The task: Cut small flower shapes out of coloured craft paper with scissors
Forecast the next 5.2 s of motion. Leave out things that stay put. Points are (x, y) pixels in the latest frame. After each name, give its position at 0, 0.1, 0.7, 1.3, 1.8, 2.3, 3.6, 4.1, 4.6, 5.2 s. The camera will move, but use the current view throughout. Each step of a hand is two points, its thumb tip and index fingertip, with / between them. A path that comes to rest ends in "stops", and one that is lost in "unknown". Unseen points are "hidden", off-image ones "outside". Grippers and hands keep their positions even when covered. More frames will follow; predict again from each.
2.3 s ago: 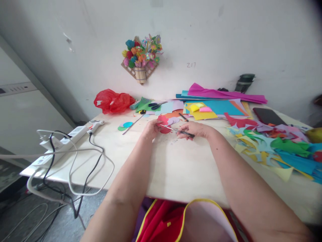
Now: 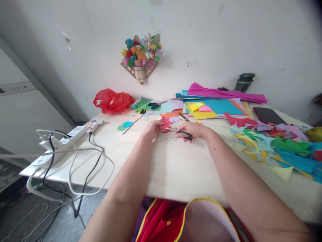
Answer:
red paper flower: (165, 123) (165, 123) (159, 117) (167, 117) (169, 118) (169, 118) (172, 124) (172, 122) (171, 121) (163, 117)
left hand: (163, 124)/(161, 122) (163, 123)/(161, 122) (158, 117)/(157, 117) (166, 119)/(164, 119) (169, 120)/(167, 120) (170, 120)/(168, 120) (171, 125)/(171, 125) (172, 124)/(170, 123) (172, 123)/(170, 123) (164, 119)/(160, 120)
right hand: (173, 138)/(178, 138) (172, 138)/(178, 138) (174, 139)/(178, 138) (172, 126)/(173, 128) (172, 124)/(174, 124) (174, 124)/(175, 124) (174, 124)/(177, 125) (174, 123)/(178, 123) (173, 122)/(177, 123) (181, 139)/(180, 136)

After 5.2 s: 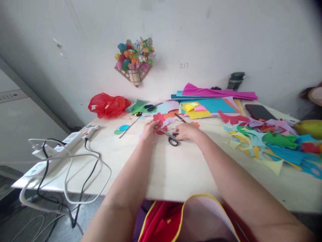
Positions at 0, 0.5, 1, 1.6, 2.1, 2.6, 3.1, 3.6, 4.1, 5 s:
black-handled scissors: (170, 136) (171, 136) (173, 132) (172, 125) (169, 128) stops
red paper flower: (159, 119) (156, 118) (153, 116) (152, 116) (155, 116) stops
left hand: (159, 121)/(156, 122) (158, 119)/(155, 120) (154, 119)/(153, 118) (153, 119)/(153, 117) (156, 119)/(156, 119) (158, 120)/(157, 119) (159, 119)/(158, 117) (159, 119)/(158, 116) (159, 119)/(158, 117) (157, 120)/(155, 119)
right hand: (177, 140)/(177, 136) (177, 138)/(175, 136) (175, 136)/(174, 134) (165, 125)/(171, 129) (161, 128)/(167, 132) stops

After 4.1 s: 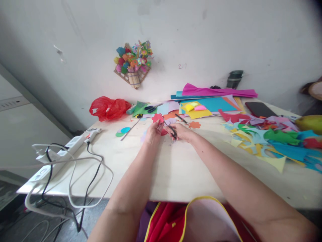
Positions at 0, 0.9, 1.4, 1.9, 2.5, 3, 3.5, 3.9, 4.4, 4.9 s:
black-handled scissors: (171, 129) (171, 129) (178, 131) (177, 132) (177, 133) stops
red paper flower: (157, 118) (157, 119) (157, 121) (161, 123) (163, 124) (163, 124) (163, 125) (163, 124) (164, 124) (158, 121)
left hand: (159, 120)/(159, 118) (158, 121)/(156, 120) (156, 123)/(155, 121) (159, 125)/(159, 122) (162, 126)/(163, 124) (162, 127)/(163, 125) (162, 127)/(163, 124) (162, 127)/(163, 124) (162, 126)/(163, 124) (158, 122)/(156, 122)
right hand: (162, 129)/(168, 132) (162, 130)/(170, 133) (171, 136)/(177, 136) (171, 140)/(177, 137) stops

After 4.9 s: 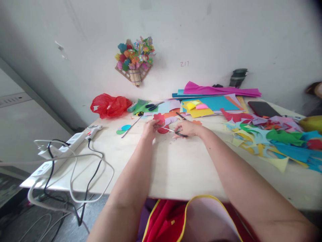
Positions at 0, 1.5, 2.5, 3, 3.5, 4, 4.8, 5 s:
black-handled scissors: (176, 132) (176, 136) (176, 136) (176, 136) (174, 133) (182, 122) (179, 117) (178, 117)
red paper flower: (159, 119) hidden (192, 122) (191, 124) (191, 127) (191, 130) hidden hidden
light blue paper flower: hidden (173, 119) (170, 121) (167, 120) (165, 118) (169, 120) stops
left hand: (159, 120)/(157, 120) (169, 120)/(167, 116) (169, 120)/(164, 122) (165, 119)/(161, 122) (164, 117)/(159, 120) (168, 120)/(163, 122) (162, 113)/(168, 120) (172, 123)/(170, 121)
right hand: (172, 140)/(175, 136) (174, 119)/(177, 121) (194, 118)/(194, 120) (176, 133)/(177, 131) (178, 136)/(175, 134) (173, 121)/(175, 123) (173, 123)/(176, 116) (171, 123)/(175, 117)

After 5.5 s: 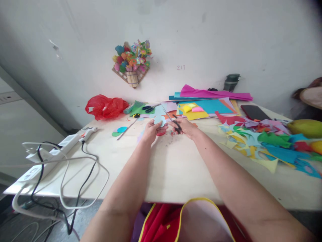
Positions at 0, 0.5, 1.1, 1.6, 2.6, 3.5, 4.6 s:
right hand: (167, 123)/(170, 126) (166, 127)/(172, 131) (165, 129)/(171, 132) (166, 130)/(171, 132) stops

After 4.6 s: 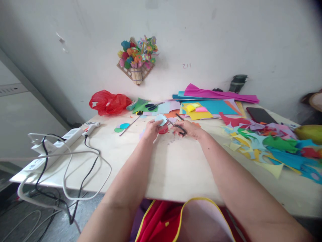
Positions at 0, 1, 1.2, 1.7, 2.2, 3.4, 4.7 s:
black-handled scissors: (178, 127) (174, 126) (173, 126) (173, 126) (173, 126) (173, 124) (180, 119)
light blue paper flower: (160, 120) (160, 118) (160, 118) (160, 119) (160, 119) (163, 120) (169, 124)
left hand: (164, 121)/(162, 118) (163, 119)/(160, 117) (163, 119)/(160, 117) (162, 119)/(160, 118) (163, 119)/(160, 118) (166, 120)/(163, 119) (171, 124)/(168, 123)
right hand: (170, 130)/(173, 131) (166, 128)/(172, 131) (165, 127)/(172, 130) (165, 127)/(171, 130) (165, 127)/(171, 130) (167, 125)/(172, 129) (171, 121)/(176, 117)

